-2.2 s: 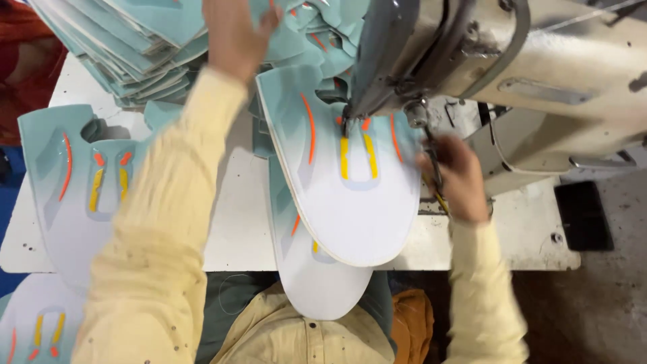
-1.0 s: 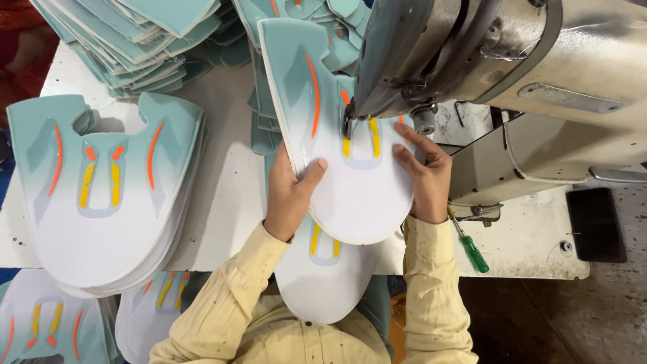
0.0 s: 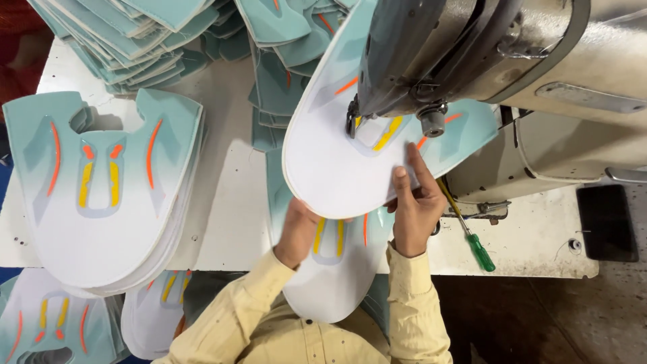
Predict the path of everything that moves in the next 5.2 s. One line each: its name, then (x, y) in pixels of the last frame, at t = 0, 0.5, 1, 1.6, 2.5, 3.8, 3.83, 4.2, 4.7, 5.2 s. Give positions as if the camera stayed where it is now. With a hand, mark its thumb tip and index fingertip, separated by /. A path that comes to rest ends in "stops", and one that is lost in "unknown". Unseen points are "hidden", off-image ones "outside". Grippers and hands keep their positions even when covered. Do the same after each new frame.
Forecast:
teal and white shoe upper: (359, 136) (371, 151) (369, 154) (372, 177) (344, 139) (335, 129) stops
teal and white shoe upper: (329, 253) (329, 253) (329, 253) (329, 253) (329, 253) (352, 241) (352, 240) (350, 228) (361, 205) (362, 183)
black scissors: hidden (409, 231) (409, 231) (409, 231) hidden hidden hidden hidden hidden (428, 227)
left hand: (313, 207)/(331, 206) (330, 172)/(328, 152) (319, 140)/(321, 121) (317, 214)/(312, 193) (295, 129)/(285, 103) (301, 247)/(295, 191) (303, 242)/(297, 191) (309, 210)/(306, 183) (319, 185)/(312, 161) (255, 128)/(239, 97)
right hand: (398, 169)/(410, 147) (415, 217)/(413, 205) (403, 192)/(421, 167) (357, 251)/(370, 213) (415, 166)/(430, 139) (402, 261)/(420, 216) (401, 260)/(419, 215) (404, 228)/(407, 207) (414, 193)/(421, 167) (415, 229)/(429, 213)

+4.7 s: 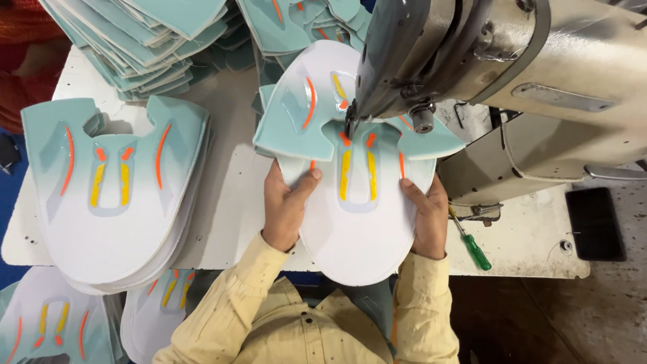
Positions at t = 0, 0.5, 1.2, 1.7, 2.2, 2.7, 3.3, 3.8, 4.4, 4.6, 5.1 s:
teal and white shoe upper: (329, 99) (329, 99) (336, 56) (326, 26) (177, 5) (177, 5) hidden hidden hidden hidden hidden
teal and white shoe upper: (356, 192) (357, 171) (357, 171) (357, 171) (357, 171) (352, 169) (358, 140) (358, 129) (363, 142) (367, 141) (363, 159)
black scissors: hidden (420, 218) (455, 184) (412, 124) (420, 216) (412, 219) (402, 224) stops
left hand: (316, 173)/(309, 152) (257, 117)/(243, 90) (320, 28)/(324, 1) outside (276, 149)/(276, 132) (321, 194)/(309, 162) (331, 154)/(318, 129) (317, 133)/(316, 120) (324, 169)/(328, 157) (321, 156)/(323, 143) (316, 212)/(308, 189)
right hand: (405, 182)/(411, 158) (408, 221)/(421, 205) (457, 203)/(461, 176) (405, 149)/(420, 129) (408, 214)/(415, 200) (388, 171)/(399, 144) (398, 135)/(403, 114) (398, 150)/(411, 130) (419, 186)/(425, 164) (398, 183)/(414, 157) (349, 244)/(362, 204)

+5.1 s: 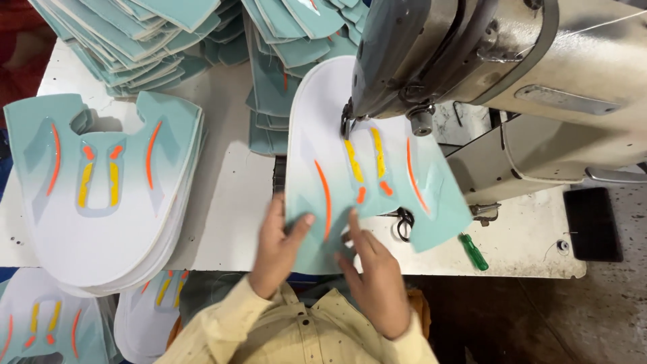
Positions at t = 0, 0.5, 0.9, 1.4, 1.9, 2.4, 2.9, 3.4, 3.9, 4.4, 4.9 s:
teal and white shoe upper: (364, 162) (355, 161) (355, 135) (339, 113) stops
teal and white shoe upper: (99, 190) (99, 190) (99, 190) (99, 190) (109, 190) (187, 273) (315, 256) (331, 238) (350, 200) (363, 171) (365, 170)
stack of teal and white shoe uppers: (104, 199) (104, 199) (104, 199) (104, 199) (113, 202) (183, 290) (306, 279) (319, 284) stops
left hand: (314, 218)/(307, 193) (281, 181)/(267, 153) (284, 146)/(273, 124) (223, 180)/(212, 157) (96, 203)/(38, 200) (164, 268)/(134, 226) (294, 266)/(255, 231) (287, 248)/(277, 205) (310, 194)/(309, 173) (325, 166)/(318, 145) (282, 86)/(253, 48)
right hand: (348, 251)/(362, 210) (404, 208)/(415, 179) (408, 177)/(421, 151) (434, 203)/(421, 184) (240, 229)/(230, 208) (251, 293)/(254, 274) (358, 269)/(388, 246) (379, 240)/(390, 210) (399, 199)/(414, 171) (411, 165)/(421, 137) (410, 224)/(427, 205)

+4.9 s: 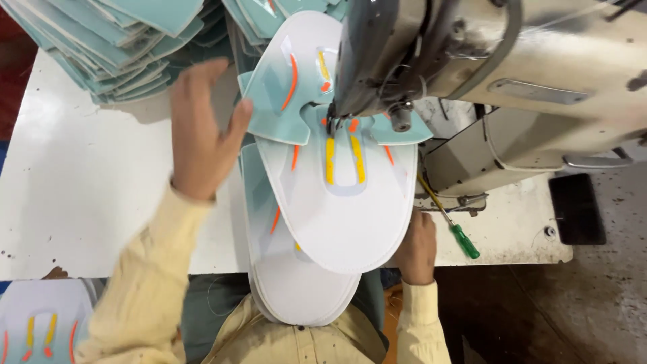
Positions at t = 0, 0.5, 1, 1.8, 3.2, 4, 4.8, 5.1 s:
teal and white shoe upper: (313, 76) (313, 69) (310, 63) (155, 19) (155, 19) hidden hidden hidden
teal and white shoe upper: (344, 177) (344, 177) (344, 177) (341, 182) (336, 138) (340, 158) (345, 175) (329, 185)
black scissors: hidden (457, 193) (407, 155) (415, 216) hidden hidden (395, 223) (395, 223)
left hand: (251, 103)/(220, 69) (296, 71)/(301, 25) (294, 62)/(296, 35) (272, 174)/(274, 152) (300, 140)/(294, 118) (296, 182)/(300, 173) (310, 233)/(304, 208) (262, 207)/(249, 181)
right hand: (393, 226)/(409, 206) (454, 216)/(445, 199) (406, 171)/(411, 163) (402, 214)/(411, 201) (382, 145)/(386, 132) (391, 208)/(395, 190) (337, 244)/(354, 211) (400, 208)/(408, 185)

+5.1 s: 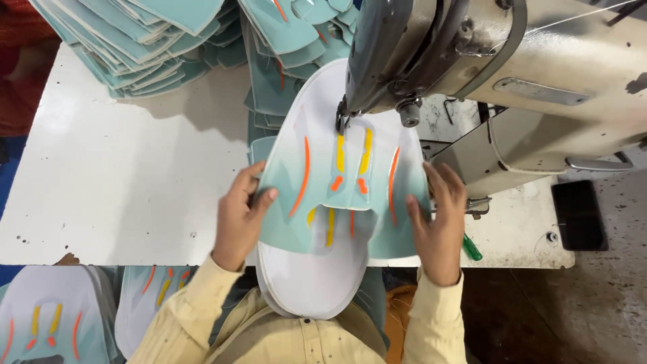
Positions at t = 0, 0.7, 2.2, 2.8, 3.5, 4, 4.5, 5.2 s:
teal and white shoe upper: (349, 162) (345, 115) (329, 82) (329, 82) (331, 59) (326, 54) (264, 33) (180, 3)
teal and white shoe upper: (315, 258) (315, 258) (344, 199) (353, 171) (349, 166) stops
black scissors: (414, 196) (414, 196) (414, 196) (426, 194) (435, 192) (409, 142) (421, 159) hidden
left hand: (277, 189)/(265, 164) (276, 129)/(265, 110) (296, 188)/(294, 169) (292, 158)/(286, 139) (307, 75)/(308, 29) (305, 69)/(304, 29) unknown
right hand: (411, 196)/(421, 172) (401, 150)/(411, 127) (385, 204)/(390, 186) (409, 179)/(406, 162) (430, 212)/(428, 203) (404, 161)/(411, 150) (409, 171)/(418, 155) (406, 160)/(415, 131)

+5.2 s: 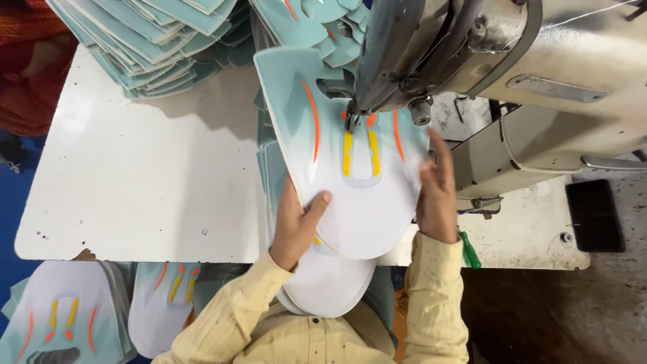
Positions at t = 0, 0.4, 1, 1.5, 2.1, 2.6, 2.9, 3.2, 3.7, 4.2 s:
teal and white shoe upper: (356, 167) (357, 149) (355, 128) (368, 140) (370, 143) (367, 160) (361, 161) (357, 154) (349, 124) (339, 114)
stack of teal and white shoe uppers: (321, 281) (321, 281) (321, 281) (321, 281) (321, 281) (321, 281) (321, 281) (321, 281) (321, 281) (330, 236)
left hand: (327, 194)/(311, 159) (326, 173)/(314, 145) (324, 135)/(317, 114) (341, 187)/(336, 164) (324, 152)/(327, 140) (332, 214)/(327, 194) (305, 199)/(297, 177) (289, 172)/(279, 150) (283, 134)/(276, 116) (300, 248)/(268, 212)
right hand: (416, 164)/(425, 135) (392, 149)/(403, 122) (397, 132)/(405, 111) (378, 188)/(404, 162) (400, 181)/(411, 158) (355, 226)/(376, 194) (411, 195)/(423, 175) (405, 186)/(418, 161) (420, 147)/(428, 128) (376, 251)/(392, 226)

